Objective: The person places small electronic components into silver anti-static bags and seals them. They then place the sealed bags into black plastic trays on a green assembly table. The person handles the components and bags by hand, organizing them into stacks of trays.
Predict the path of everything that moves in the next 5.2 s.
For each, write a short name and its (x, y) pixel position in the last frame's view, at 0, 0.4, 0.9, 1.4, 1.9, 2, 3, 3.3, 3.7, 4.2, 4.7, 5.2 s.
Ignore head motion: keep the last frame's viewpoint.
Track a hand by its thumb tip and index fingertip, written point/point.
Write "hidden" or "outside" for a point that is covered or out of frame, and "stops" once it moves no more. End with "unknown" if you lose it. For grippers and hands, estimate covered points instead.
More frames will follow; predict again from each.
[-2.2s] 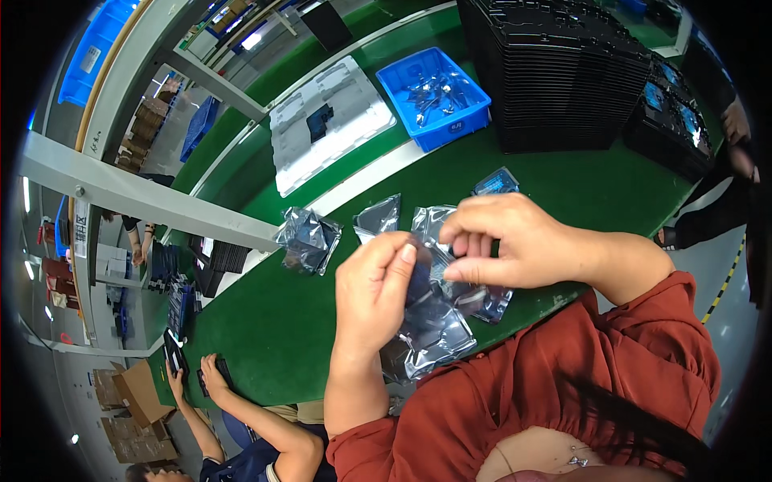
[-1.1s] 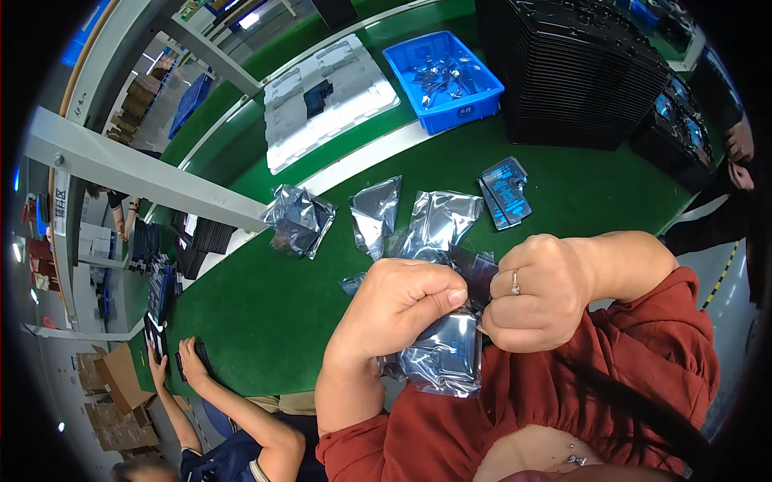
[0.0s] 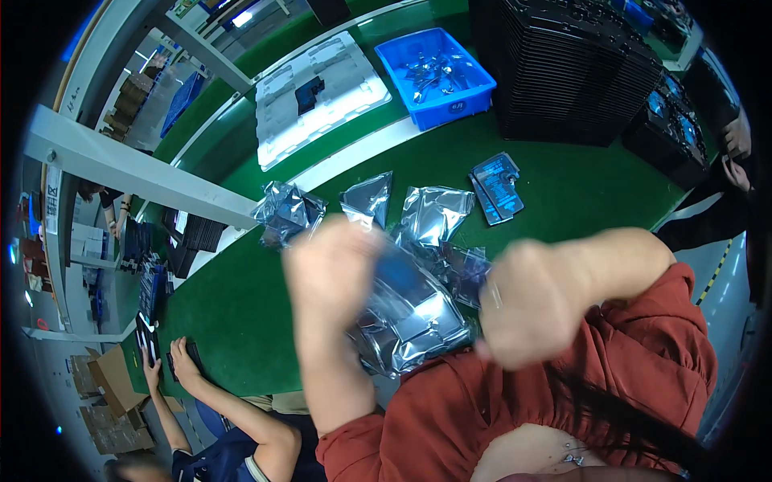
silver anti-static bag: (398, 280) (396, 253) (413, 245) (464, 237) (457, 236) (457, 239) (344, 238) (328, 267) (304, 282) stops
silver anti-static bag: (289, 212) (289, 212) (289, 212) (289, 212) (289, 212) (289, 212) (289, 212) (289, 212) (289, 212) (290, 214) (439, 227) (429, 255)
blue circuit board: (398, 271) (399, 246) (411, 240) (431, 227) (450, 215) (449, 215) (497, 185) (497, 178) stops
left hand: (362, 231)/(366, 241) (350, 212)/(360, 217) (366, 218)/(373, 217) (434, 241)/(428, 206) (421, 240)/(419, 237) (419, 240)/(418, 236) (323, 241)/(301, 222) (313, 249)/(293, 227) (306, 217)/(299, 205) (274, 211)/(267, 215) (456, 279)/(447, 270) (372, 215)/(382, 204)
right hand: (500, 338)/(525, 326) (432, 65)/(428, 60) (419, 233)/(422, 217) (428, 210)/(431, 230) (431, 206)/(433, 205) (434, 211)/(433, 208) (471, 154)/(474, 161) (433, 179)/(420, 168) (394, 195)/(392, 190) (435, 206)/(431, 197) (416, 182)/(409, 201) (419, 233)/(401, 203)

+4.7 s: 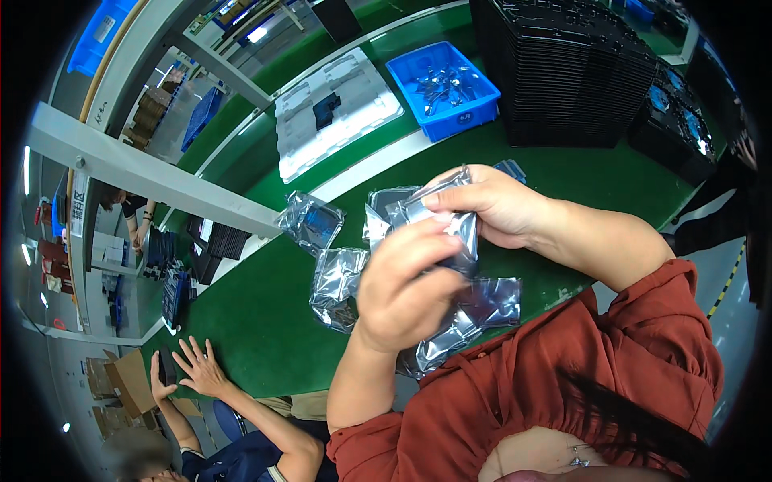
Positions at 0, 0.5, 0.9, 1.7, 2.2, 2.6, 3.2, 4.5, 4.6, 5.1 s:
silver anti-static bag: (434, 223) (429, 245) (420, 279) (362, 267) (371, 245) (391, 234) (425, 222) (394, 229) (393, 233) (357, 255)
blue circuit board: hidden hidden hidden hidden (393, 232) (404, 228) (415, 216) (492, 186) (499, 193) (504, 200)
blue circuit board: (318, 223) (318, 223) (318, 223) (318, 223) (318, 223) (318, 223) (318, 223) (318, 223) (318, 223) (295, 217)
left hand: (463, 277)/(453, 268) (386, 220)/(395, 211) (441, 244)/(437, 238) (383, 225)/(393, 233) (362, 211)/(371, 209) (392, 220)/(385, 197) (420, 238)/(412, 240) (361, 229)/(358, 217) (364, 229)/(360, 223) (313, 217)/(318, 196)
right hand: (426, 190)/(421, 207) (429, 236)/(412, 209) (456, 248)/(458, 231) (498, 348)/(515, 327) (445, 106)/(435, 89) (418, 206)/(424, 224) (421, 194)/(427, 191) (472, 156)/(483, 164) (483, 169)/(489, 168) (481, 174)/(481, 163)

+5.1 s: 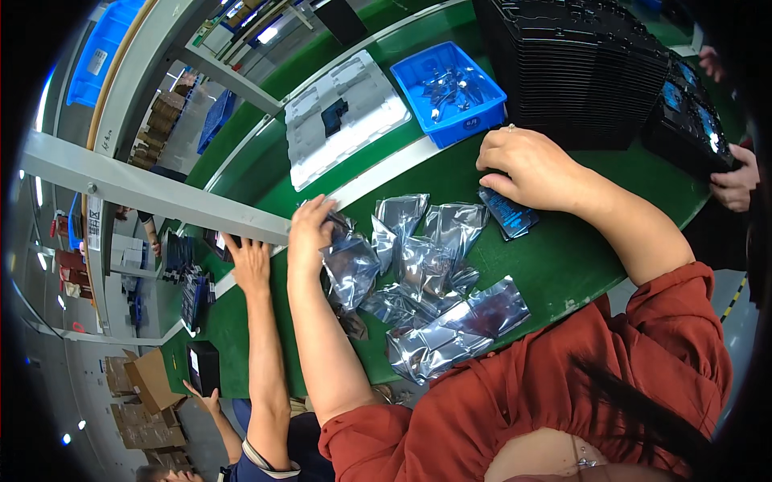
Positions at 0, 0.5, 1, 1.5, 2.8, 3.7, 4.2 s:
silver anti-static bag: (334, 224) (273, 235) (468, 271) (472, 299) (411, 249) (456, 244) (444, 246)
blue circuit board: (509, 212) (510, 195) stops
blue circuit board: (305, 226) (272, 223) (473, 269) (475, 297) (414, 242) (455, 235) (436, 223)
left hand: (326, 224)/(330, 204) (233, 233)/(228, 227) (443, 239)/(442, 232) (464, 261)/(461, 260) (366, 216)/(378, 219) (446, 237)/(438, 210) (435, 235)/(430, 234)
right hand: (489, 182)/(489, 170) (476, 196)/(471, 183) (470, 250)/(473, 241) (481, 271)/(490, 259) (463, 100)/(451, 87) (444, 205)/(455, 228) (447, 213)/(442, 204)

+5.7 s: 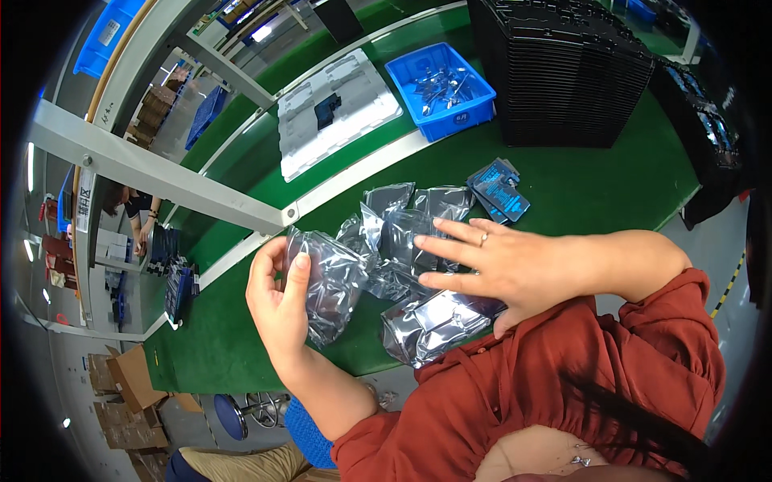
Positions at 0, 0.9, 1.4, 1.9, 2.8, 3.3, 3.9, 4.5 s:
silver anti-static bag: (386, 205) (386, 205) (351, 223) hidden hidden hidden hidden hidden
bunch of silver anti-static bags: (434, 323) (410, 314) (405, 312) (417, 316) (385, 309) (399, 299) (374, 347) (393, 335)
left hand: (301, 250)/(295, 244) (425, 307)/(379, 266) (397, 304)/(386, 290) (404, 300)/(368, 260) (360, 289)/(345, 289) (390, 308)/(350, 268) (360, 366)/(341, 347) (389, 346)/(371, 326)
right hand: (498, 321)/(430, 277) (412, 308)/(393, 295) (365, 229)/(325, 187) (396, 279)/(403, 268) (438, 246)/(431, 240) (411, 264)/(395, 257) (416, 312)/(387, 297) (433, 320)/(412, 319)

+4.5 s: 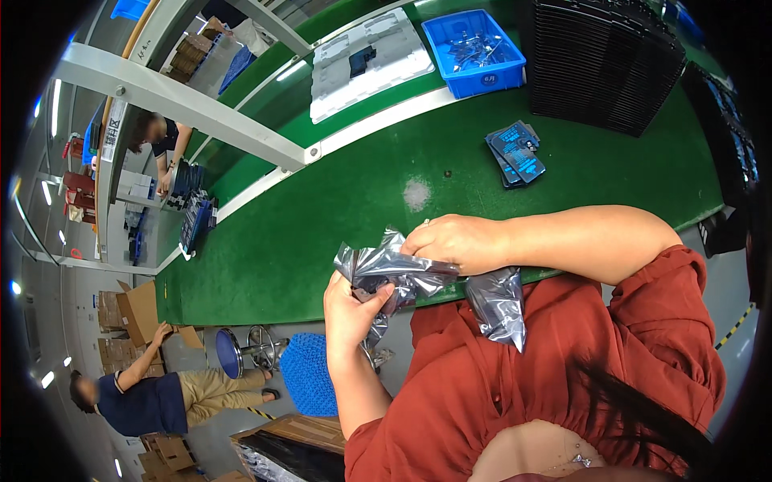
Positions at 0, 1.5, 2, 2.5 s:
bunch of silver anti-static bags: (392, 275) (461, 304) (369, 339) outside
left hand: (388, 290)/(374, 267) (454, 317)/(433, 283) (371, 346)/(355, 341) outside
right hand: (435, 269)/(414, 264) (461, 294)/(433, 288) (451, 269)/(431, 267) (458, 263)/(452, 265)

